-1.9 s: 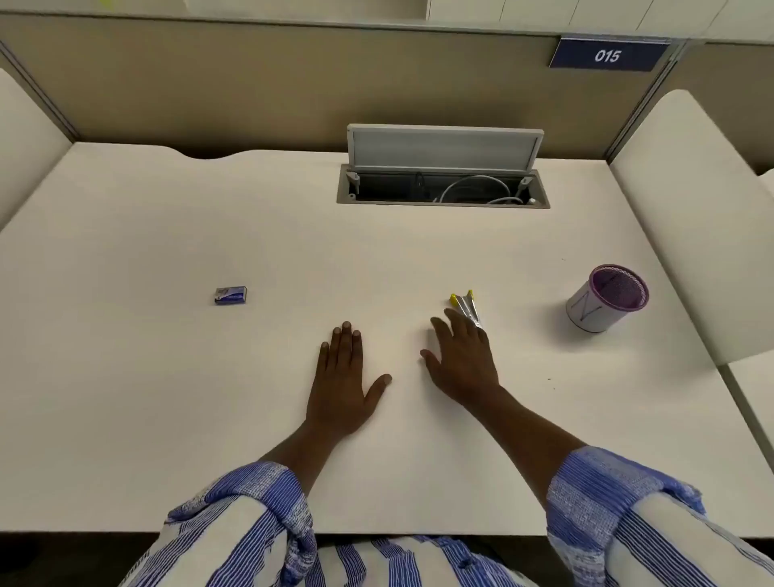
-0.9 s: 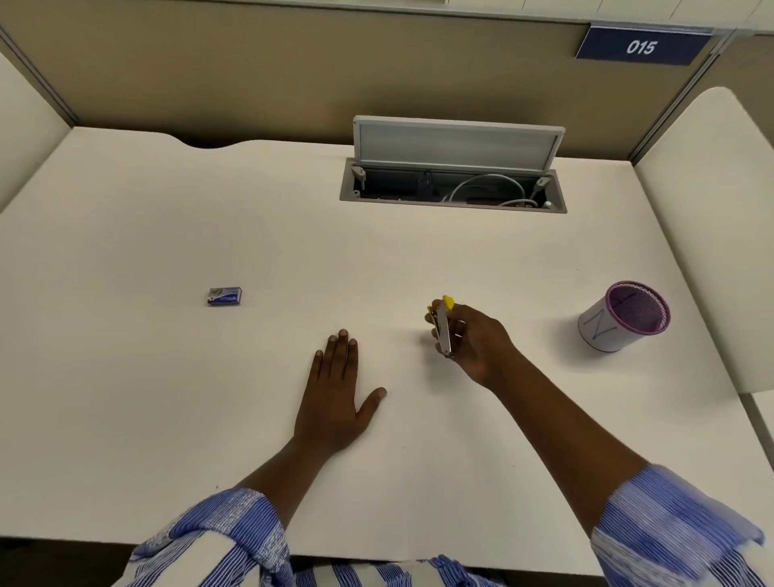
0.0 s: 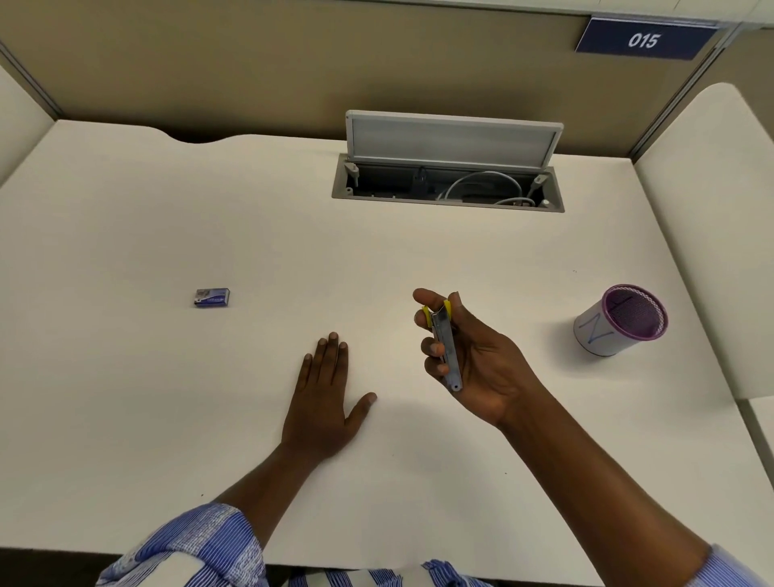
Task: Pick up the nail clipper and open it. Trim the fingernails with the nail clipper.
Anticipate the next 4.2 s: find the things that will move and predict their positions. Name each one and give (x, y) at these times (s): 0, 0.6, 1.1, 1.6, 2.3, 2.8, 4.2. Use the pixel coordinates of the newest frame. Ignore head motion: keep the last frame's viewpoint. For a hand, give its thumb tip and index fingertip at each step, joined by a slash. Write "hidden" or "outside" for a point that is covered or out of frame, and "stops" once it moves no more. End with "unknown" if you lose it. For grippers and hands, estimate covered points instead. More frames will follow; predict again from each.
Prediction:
small metal stapler with yellow tips: (445, 345) (435, 327) (437, 349) (445, 381) (433, 383) (425, 383) (414, 391)
left hand: (368, 393)/(341, 344) (367, 392)/(340, 345) (367, 392)/(340, 346) (366, 375)/(346, 345) (419, 334)/(420, 352) (417, 344)/(411, 364) (341, 345)/(363, 334)
right hand: (450, 298)/(412, 296) (434, 318)/(426, 296) (413, 350)/(421, 308) (460, 320)/(413, 338) (446, 324)/(414, 375) (440, 327)/(413, 369) (476, 402)/(429, 375)

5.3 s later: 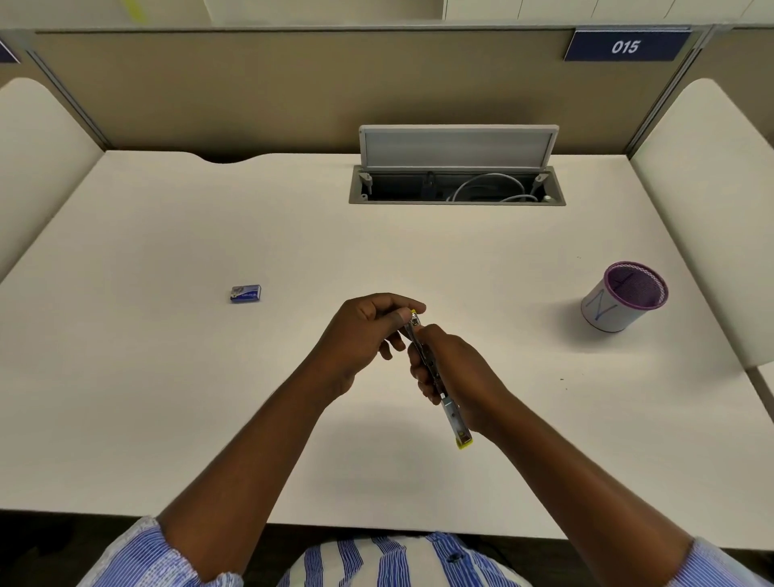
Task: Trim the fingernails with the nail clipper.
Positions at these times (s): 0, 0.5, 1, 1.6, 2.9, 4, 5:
small metal stapler with yellow tips: (439, 381) (441, 378) (433, 386) (429, 385) (409, 324) (426, 293) (435, 314)
left hand: (402, 314)/(422, 310) (407, 314)/(427, 309) (414, 327)/(424, 308) (409, 333)/(425, 309) (378, 305)/(420, 300) (384, 310)/(416, 304) (393, 307)/(422, 303)
right hand: (416, 327)/(413, 363) (420, 328)/(421, 361) (414, 342)/(408, 360) (408, 332)/(401, 357) (422, 341)/(405, 300) (442, 316)/(428, 273) (438, 321)/(427, 309)

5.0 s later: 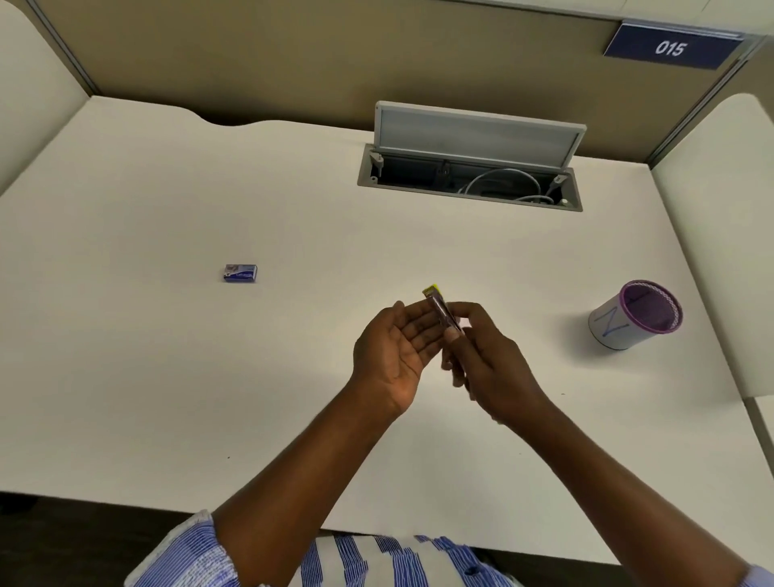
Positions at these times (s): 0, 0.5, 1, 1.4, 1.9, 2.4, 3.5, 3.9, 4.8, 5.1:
small metal stapler with yellow tips: (449, 322) (454, 379) (443, 363) (440, 362) (439, 357) (444, 367) (438, 294) (451, 282) (451, 326) (451, 325)
left hand: (403, 309)/(435, 308) (410, 312)/(420, 307) (419, 304)/(424, 319) (425, 313)/(425, 322) (408, 310)/(426, 303) (415, 299)/(429, 286) (401, 304)/(435, 295) (404, 308)/(439, 299) (404, 309)/(443, 306) (415, 318)/(449, 317)
right hand: (451, 331)/(441, 316) (439, 341)/(422, 338) (434, 339)/(422, 340) (435, 346)/(422, 342) (434, 343)/(420, 336) (432, 330)/(416, 327) (460, 325)/(442, 272) (471, 320)/(456, 266) (476, 343)/(459, 301) (477, 348)/(456, 310)

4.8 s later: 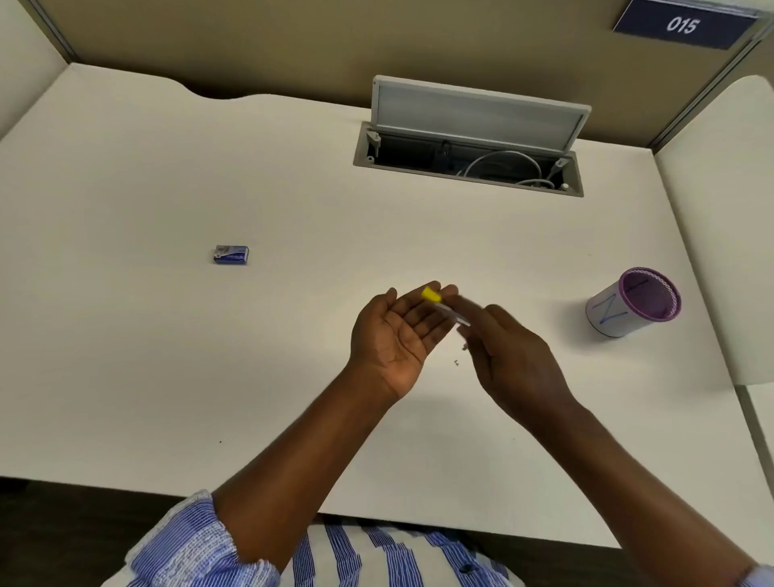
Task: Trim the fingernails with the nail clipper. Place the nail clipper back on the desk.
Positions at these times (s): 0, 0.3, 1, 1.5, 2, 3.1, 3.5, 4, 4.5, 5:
small metal stapler with yellow tips: (449, 312) (448, 311) (492, 361) (507, 359) (512, 366) (442, 315) (428, 315) (422, 314) (414, 323) (414, 323)
tiny loose staple piece: (456, 362) (456, 362) (456, 362) (456, 362) (456, 362) (456, 362) (460, 360) (475, 349) (493, 337) hidden
left hand: (400, 294)/(441, 292) (411, 303)/(446, 303) (450, 300)/(469, 288) (466, 299)/(483, 287) (478, 305)/(494, 297) (454, 310)/(436, 322) (436, 310)/(412, 306) (435, 315)/(410, 306) (477, 382)/(477, 336) (485, 392)/(478, 341)
right hand: (474, 330)/(457, 287) (475, 335)/(454, 296) (479, 330)/(456, 321) (498, 333)/(464, 320) (501, 331)/(477, 337) (509, 345)/(502, 351) (462, 364)/(466, 360) (461, 360)/(463, 362) (497, 335)/(494, 334) (629, 297)/(624, 294)

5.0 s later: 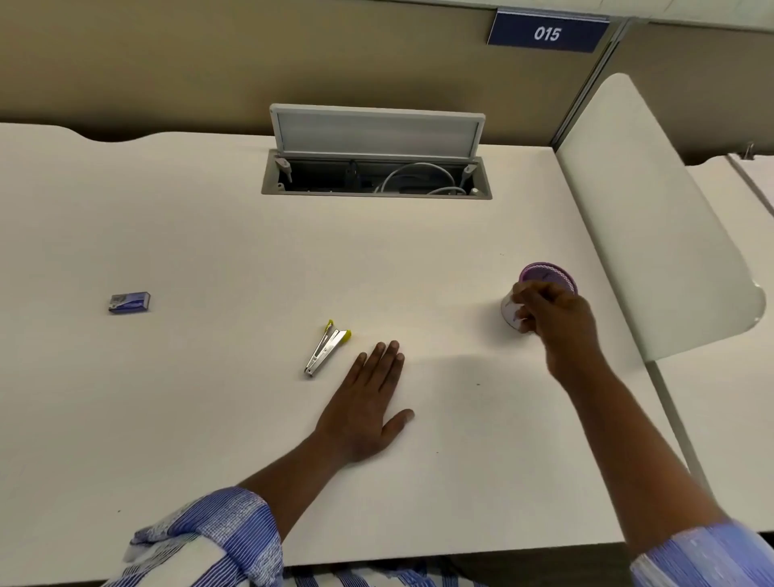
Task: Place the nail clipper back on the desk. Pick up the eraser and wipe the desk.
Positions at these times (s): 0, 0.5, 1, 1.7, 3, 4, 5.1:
small blue staple box: (129, 303) (129, 303) (129, 303) (129, 303) (198, 347) (199, 348) (195, 354)
left hand: (407, 406)/(396, 355) (408, 406)/(398, 355) (409, 407)/(400, 354) (208, 341)/(190, 315) (215, 352)/(187, 336) (175, 341)/(182, 348) (179, 345)/(180, 357)
right hand: (520, 293)/(515, 291) (558, 274)/(559, 284) (527, 269)/(529, 284) (255, 381)/(262, 364) (217, 352)/(209, 342) (203, 352)/(210, 338) (232, 370)/(225, 370)

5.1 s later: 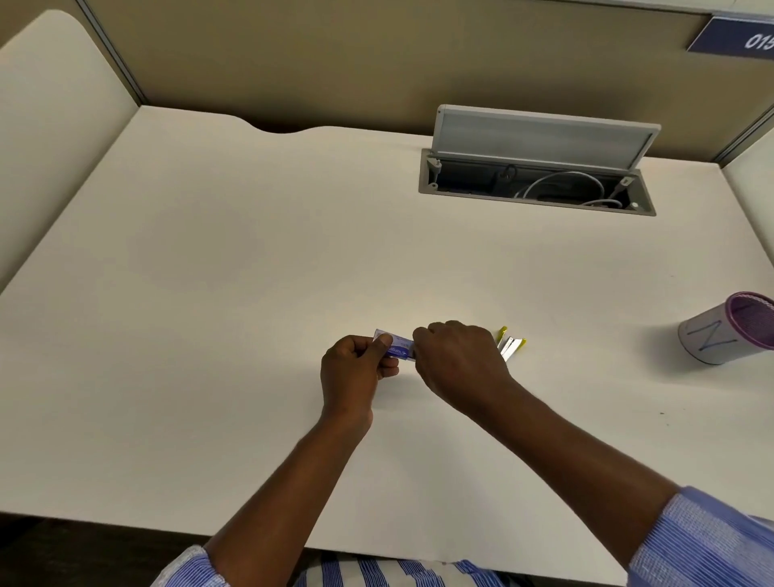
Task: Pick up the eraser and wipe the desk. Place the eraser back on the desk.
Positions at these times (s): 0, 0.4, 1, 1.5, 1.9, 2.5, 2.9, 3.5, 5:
small blue staple box: (395, 346) (399, 343) (402, 340) (408, 340) (412, 340) (410, 337) (356, 299) (331, 291) (364, 293)
short strip of staples: hidden hidden (434, 323) (437, 338) (439, 350) (442, 369) (457, 369) (474, 379) (523, 390)
left hand: (383, 336)/(384, 348) (384, 332)/(383, 344) (385, 330)/(383, 341) (394, 330)/(382, 332) (402, 330)/(388, 328) (397, 331)/(393, 328) (348, 292)/(343, 288) (345, 301)/(330, 291) (513, 386)/(519, 390)
right hand: (436, 367)/(440, 367) (428, 333)/(408, 324) (444, 324)/(436, 326) (432, 344)/(429, 348) (428, 340)/(429, 347) (422, 338)/(427, 354) (442, 327)/(429, 352) (494, 327)/(456, 355) (559, 357)/(538, 375)

